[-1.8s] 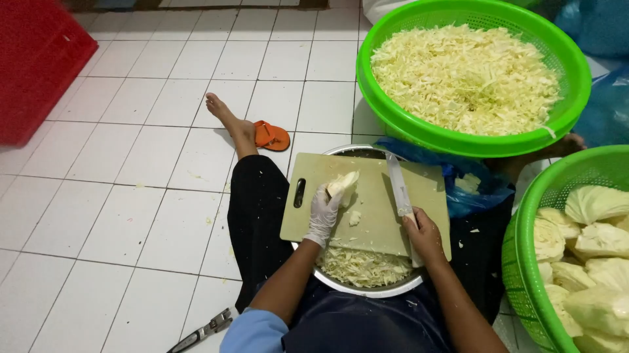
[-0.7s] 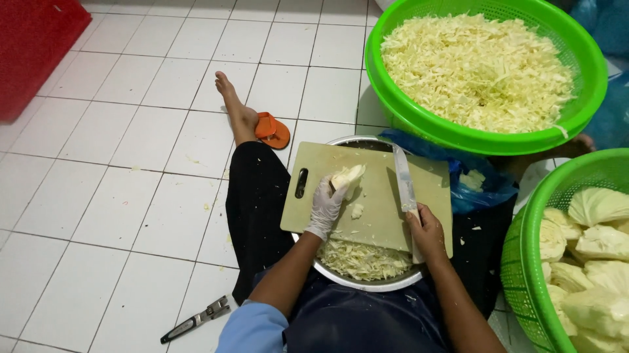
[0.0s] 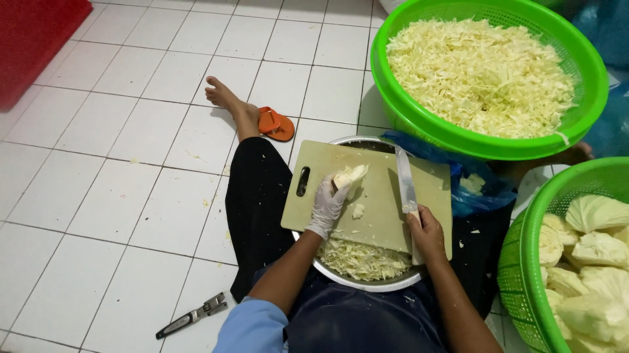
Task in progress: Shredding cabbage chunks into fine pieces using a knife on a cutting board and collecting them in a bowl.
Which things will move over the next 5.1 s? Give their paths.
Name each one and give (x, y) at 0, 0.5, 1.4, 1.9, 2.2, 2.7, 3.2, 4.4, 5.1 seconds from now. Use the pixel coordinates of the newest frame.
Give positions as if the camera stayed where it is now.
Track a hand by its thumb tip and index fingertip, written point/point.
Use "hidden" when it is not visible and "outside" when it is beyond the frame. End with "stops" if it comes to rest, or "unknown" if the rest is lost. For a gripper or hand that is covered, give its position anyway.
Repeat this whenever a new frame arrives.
cabbage wedge: (350, 177) (351, 178) (348, 180) (352, 180) (355, 180) (351, 181) (348, 183) (354, 181) (363, 181)
left hand: (348, 182)/(341, 176) (348, 183)/(340, 176) (347, 184)/(339, 177) (350, 182)/(342, 176) (353, 183)/(344, 177) (347, 182)/(338, 177) (340, 183)/(334, 178) (352, 185)/(343, 178) (368, 182)/(355, 175)

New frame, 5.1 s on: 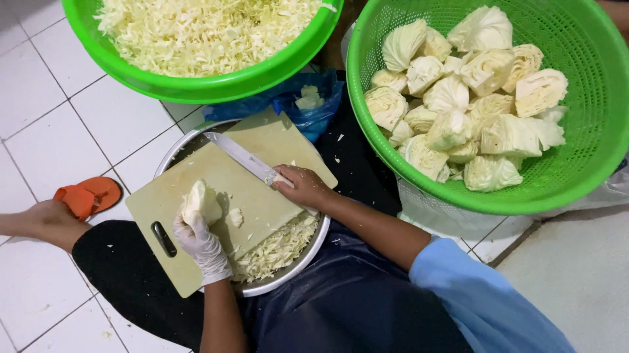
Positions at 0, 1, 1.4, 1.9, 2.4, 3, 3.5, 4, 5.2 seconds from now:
kitchen knife: (255, 167) (257, 167) (256, 168) (258, 169) (257, 168) (264, 152) (269, 226) (269, 208) (273, 203)
cabbage wedge: (200, 203) (201, 202) (199, 204) (199, 205) (200, 204) (171, 229) (163, 253) (193, 248) (258, 251)
small cabbage scrap: (236, 218) (236, 218) (236, 218) (236, 218) (236, 218) (236, 218) (239, 243) (236, 217) (225, 223)
left hand: (201, 203)/(190, 200) (200, 206)/(189, 212) (195, 214)/(188, 213) (194, 213)/(189, 208) (197, 213)/(189, 211) (169, 242)/(160, 237) (159, 265)/(153, 263) (195, 259)/(186, 254) (270, 256)/(250, 246)
right hand: (272, 184)/(271, 171) (274, 185)/(273, 170) (275, 186)/(272, 172) (274, 186)/(273, 171) (276, 186)/(274, 170) (289, 163)/(287, 157) (300, 223)/(295, 216) (301, 213)/(303, 206) (306, 218)/(300, 201)

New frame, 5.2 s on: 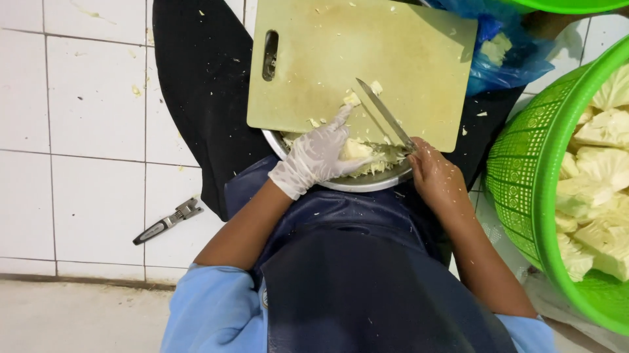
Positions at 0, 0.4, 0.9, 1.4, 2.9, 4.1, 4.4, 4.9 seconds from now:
kitchen knife: (390, 120) (377, 126) (408, 103) (443, 125) (366, 97) (371, 114) (389, 110) (393, 90)
cabbage wedge: (355, 150) (355, 146) (353, 128) (353, 94) (356, 102) (348, 104) (347, 101) (353, 99)
small pile of cabbage shreds: hidden hidden hidden hidden (378, 104) (378, 104) (393, 99) (392, 104)
left hand: (368, 165)/(347, 138) (371, 161)/(348, 134) (364, 141)/(354, 121) (349, 89)/(359, 98) (360, 124)/(345, 119) (355, 130)/(347, 109) (349, 130)/(348, 101) (361, 132)/(345, 89)
right hand: (409, 159)/(414, 139) (400, 164)/(401, 143) (423, 139)/(428, 123) (459, 174)/(460, 152) (383, 138)/(387, 121) (393, 156)/(396, 137) (398, 150)/(404, 135) (404, 139)/(410, 118)

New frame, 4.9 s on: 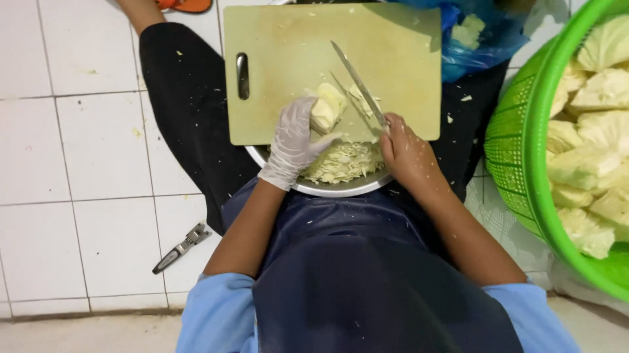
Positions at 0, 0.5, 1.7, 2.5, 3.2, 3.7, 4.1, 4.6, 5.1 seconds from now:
kitchen knife: (365, 92) (344, 102) (336, 112) (336, 101) (330, 109) (336, 118) (338, 111) (322, 118) (326, 117)
cabbage wedge: (327, 107) (326, 111) (324, 122) (327, 119) (325, 127) (324, 128) (325, 126) (319, 132) (322, 131)
left hand: (341, 137)/(317, 99) (334, 131)/(319, 101) (325, 132)/(322, 113) (318, 131)/(319, 115) (319, 134)/(318, 120) stops
right hand: (383, 137)/(386, 116) (372, 140)/(368, 120) (362, 146)/(364, 129) (356, 134)/(360, 121) (361, 147)/(358, 128) (362, 154)/(366, 138) (359, 145)/(362, 129) (358, 154)/(351, 136) (362, 146)/(355, 131)

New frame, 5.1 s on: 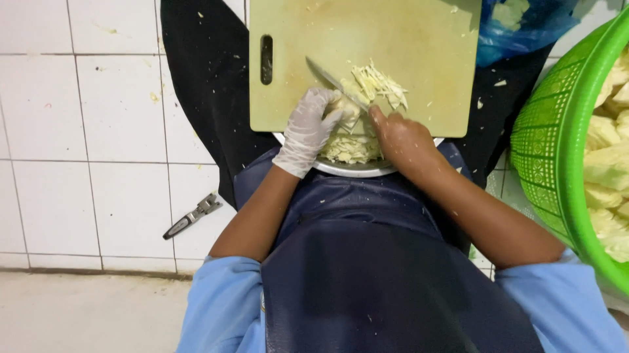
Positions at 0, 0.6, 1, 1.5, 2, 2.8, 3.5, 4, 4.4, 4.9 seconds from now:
kitchen knife: (348, 94) (361, 97) (364, 95) (359, 96) (354, 93) (343, 95) (354, 106) (363, 102) (354, 100) (348, 98)
left hand: (343, 111)/(339, 97) (344, 112)/(340, 101) (344, 114)/(336, 105) (342, 113)/(336, 105) (337, 112)/(334, 102) (339, 117)/(342, 97) (352, 127)/(347, 109) (347, 115)/(333, 101) stops
right hand: (383, 128)/(377, 111) (388, 139)/(391, 123) (381, 132)/(390, 119) (378, 134)/(387, 123) (369, 128)/(377, 117) (369, 133)/(371, 119) (374, 141)/(382, 129) (380, 142)/(387, 127) (376, 141)/(378, 122) (370, 138)/(372, 124)

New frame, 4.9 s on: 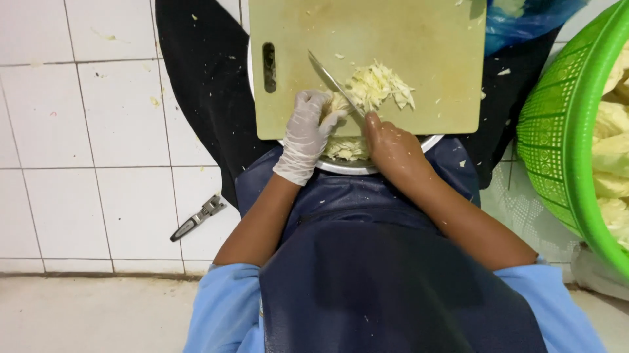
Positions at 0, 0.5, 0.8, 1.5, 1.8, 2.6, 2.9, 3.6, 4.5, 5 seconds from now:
kitchen knife: (345, 95) (345, 95) (343, 94) (339, 96) (349, 95) (408, 48) (383, 95) (400, 77) (396, 134) (430, 138)
cabbage wedge: (335, 105) (332, 105) (333, 104) (333, 107) (336, 102) (352, 55) (320, 42) (349, 66) (358, 34) hidden
small pile of cabbage shreds: (378, 87) (378, 87) (378, 87) (378, 87) (378, 87) (378, 87) (366, 103) (362, 140) (362, 140) hidden
left hand: (346, 115)/(332, 102) (342, 115)/(328, 104) (340, 113)/(329, 104) (343, 117)/(330, 103) (350, 116)/(330, 95) (358, 67)/(341, 34) (328, 51)/(303, 24) (354, 68)/(340, 42) (376, 46)/(358, 14) (548, 7)/outside
right hand: (369, 135)/(371, 120) (364, 136)/(371, 122) (368, 134)/(370, 119) (358, 133)/(364, 120) (365, 124)/(371, 109) (434, 82)/(434, 64) (423, 114)/(408, 96) (417, 121)/(416, 112) (432, 152)/(427, 137) (461, 164)/(454, 150)

